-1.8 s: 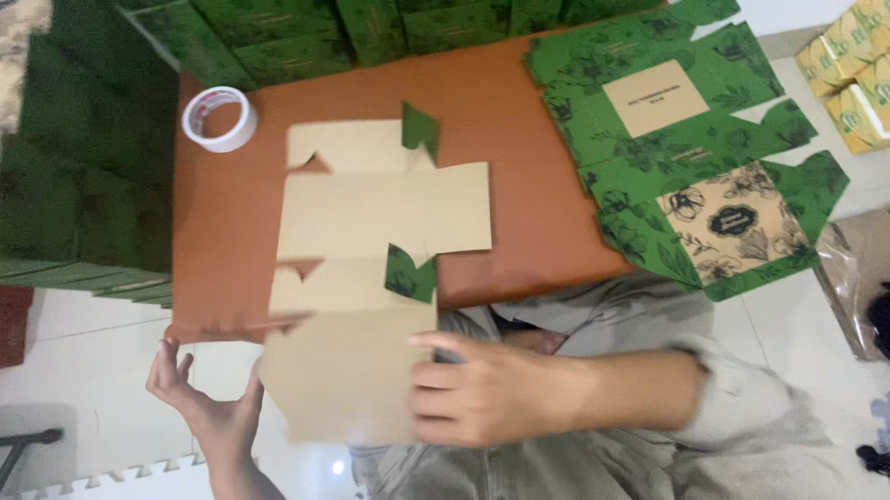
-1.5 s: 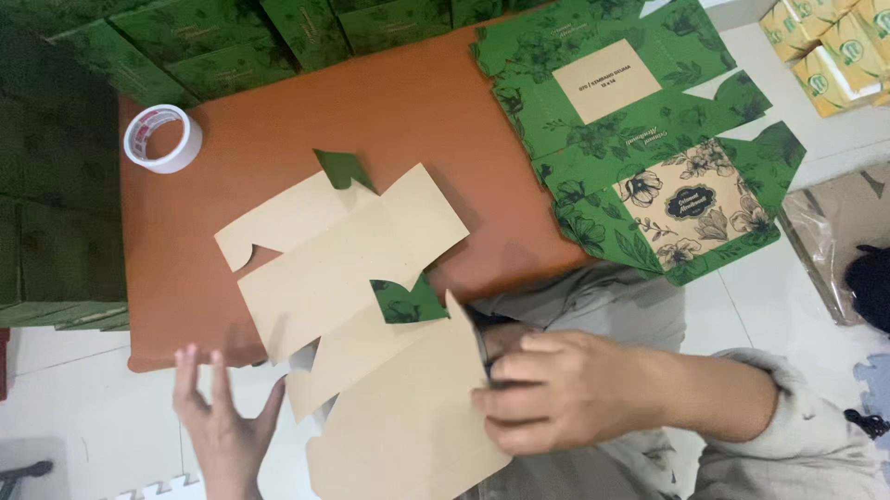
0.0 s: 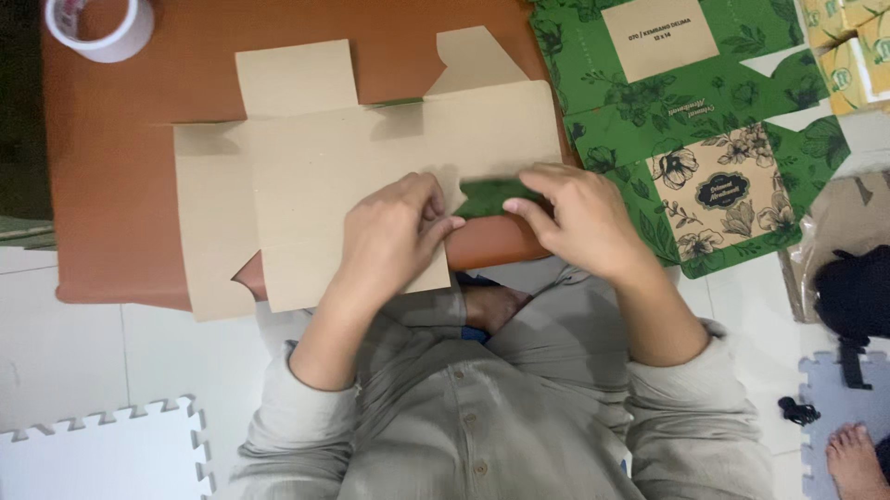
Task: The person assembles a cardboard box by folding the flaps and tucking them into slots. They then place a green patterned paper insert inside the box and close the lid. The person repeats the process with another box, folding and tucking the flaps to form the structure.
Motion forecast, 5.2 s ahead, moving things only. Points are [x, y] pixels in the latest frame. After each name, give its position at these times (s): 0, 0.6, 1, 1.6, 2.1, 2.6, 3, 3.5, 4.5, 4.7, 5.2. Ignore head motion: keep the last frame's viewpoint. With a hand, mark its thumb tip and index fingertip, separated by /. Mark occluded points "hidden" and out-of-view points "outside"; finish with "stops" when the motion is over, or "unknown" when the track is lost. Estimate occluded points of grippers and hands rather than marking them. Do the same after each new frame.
green and brown cardboard box blank: [359, 181] [347, 168] [347, 166] [348, 177] [353, 167] [348, 152] [345, 151] [346, 169] [343, 159] stops
left hand: [453, 226]/[435, 217] [444, 215]/[436, 204] [437, 217]/[435, 207] [387, 287]/[406, 231] [399, 231]/[386, 227] [372, 222]/[370, 217] [371, 216]/[369, 215] [295, 312]/[298, 222] [271, 227]/[256, 219] [265, 222]/[267, 184] [234, 209]/[267, 190]
right hand: [509, 201]/[519, 200] [495, 214]/[488, 200] [486, 236]/[486, 222] [547, 191]/[507, 183] [436, 225]/[445, 221] [445, 219]/[430, 221] [418, 245]/[411, 236] [383, 256]/[363, 224] [370, 241]/[353, 236] [383, 250]/[352, 230] [291, 258]/[268, 243]

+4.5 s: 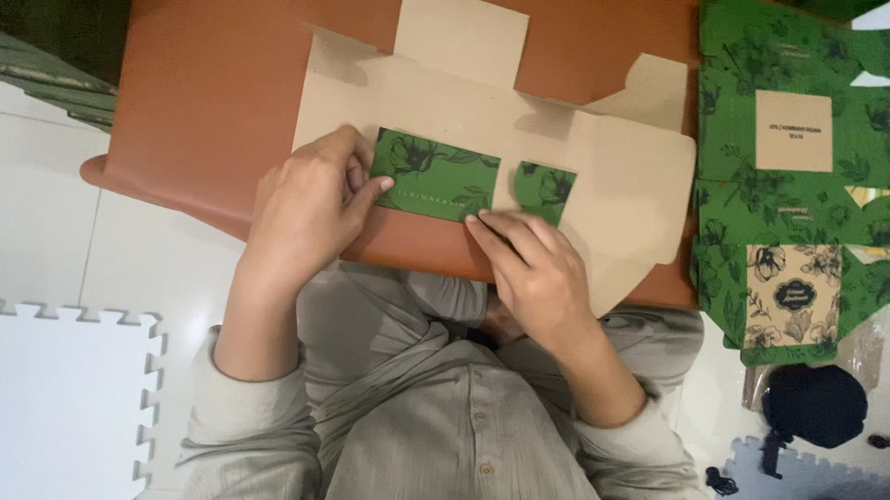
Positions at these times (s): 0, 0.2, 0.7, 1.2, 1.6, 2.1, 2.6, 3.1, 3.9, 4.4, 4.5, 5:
green and brown cardboard box blank: [489, 146] [487, 143] [487, 150] [484, 158] [486, 151] [489, 151] [489, 152] [492, 150] [493, 149] [460, 163] [480, 155] [502, 142]
left hand: [379, 186]/[367, 173] [377, 179]/[394, 140] [353, 155]/[388, 145] [271, 252]/[312, 193] [306, 181]/[297, 188] [302, 167]/[293, 166] [302, 155]/[283, 159] [298, 147]/[281, 136] [213, 88]/[186, 42] [208, 141]/[219, 78] [291, 213]/[341, 171] [422, 332]/[445, 281]
right hand: [483, 239]/[466, 228] [490, 252]/[466, 221] [395, 228]/[372, 203] [388, 245]/[391, 233] [354, 205]/[358, 200] [356, 187]/[363, 181] [399, 221]/[352, 185] [335, 204]/[324, 211] [344, 218]/[310, 211] [500, 321]/[468, 321] [540, 311]/[526, 314] [597, 306]/[591, 280]

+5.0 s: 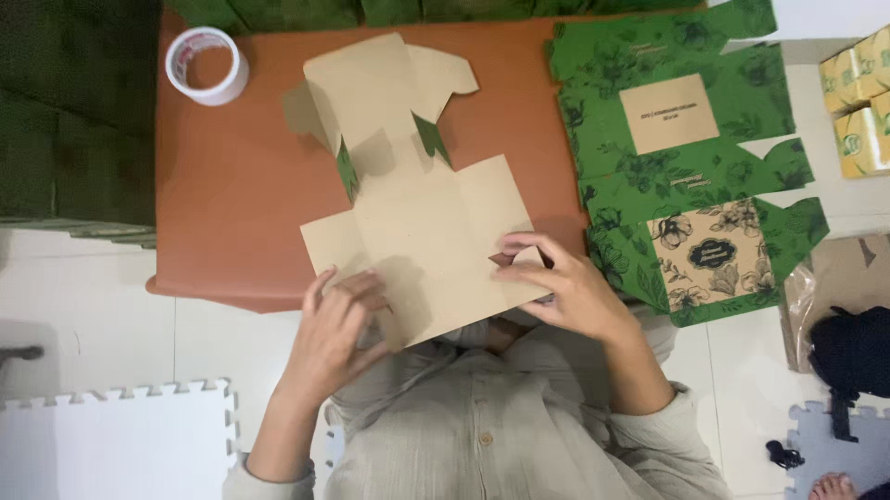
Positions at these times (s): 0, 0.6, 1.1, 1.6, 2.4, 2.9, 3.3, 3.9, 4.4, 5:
green and brown cardboard box blank: [403, 194] [404, 206] [410, 209] [407, 201] [378, 167] [364, 158] [380, 175] stops
left hand: [388, 348]/[383, 306] [373, 346]/[366, 327] [361, 341]/[366, 316] [397, 354]/[363, 312] [333, 268]/[319, 273] [274, 271]/[291, 286] [413, 286]/[385, 261] [376, 256]/[362, 278] [363, 263]/[356, 267] [380, 261]/[364, 269]
right hand: [517, 299]/[496, 280] [508, 300]/[509, 293] [511, 294]/[505, 283] [506, 295]/[507, 290] [464, 255]/[451, 224] [430, 235]/[421, 227] [412, 258]/[419, 245] [406, 234]/[410, 230] [407, 233]/[405, 230] [405, 248]/[400, 239]

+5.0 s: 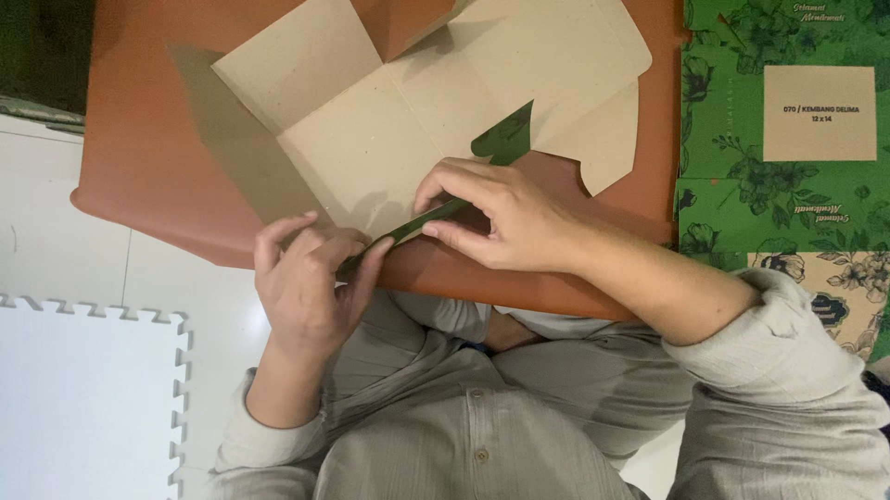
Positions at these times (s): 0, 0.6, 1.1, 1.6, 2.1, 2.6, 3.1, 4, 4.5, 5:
left hand: [384, 236]/[361, 244] [385, 239]/[373, 248] [388, 247]/[389, 249] [381, 246]/[382, 240] [378, 236]/[370, 216] [338, 238]/[349, 258] [357, 232]/[353, 229] [363, 242]/[361, 239] [374, 239]/[362, 222] [377, 230]/[361, 239]
right hand: [423, 228]/[419, 214] [422, 222]/[423, 214] [419, 227]/[422, 222] [418, 227]/[421, 219] [420, 217]/[428, 215] [418, 225]/[408, 221] [414, 233]/[408, 225] stops

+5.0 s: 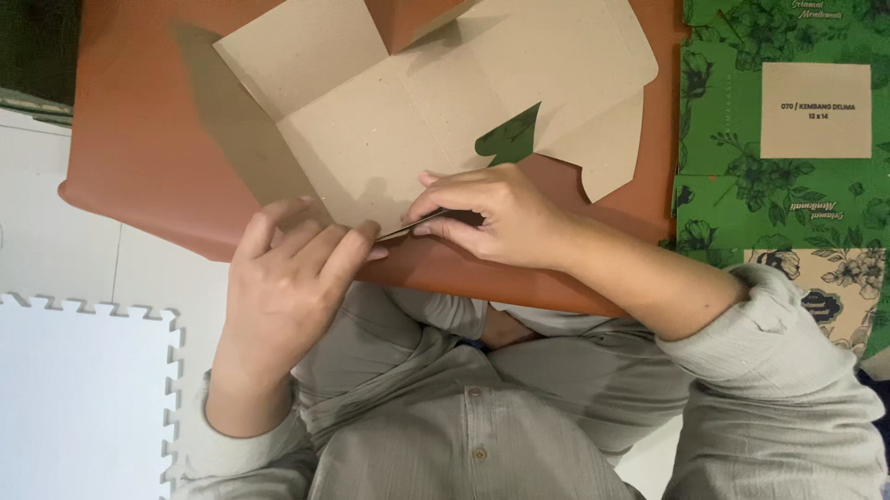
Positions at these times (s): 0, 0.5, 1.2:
left hand: [375, 226]/[359, 235] [383, 224]/[354, 247] [385, 237]/[388, 200]

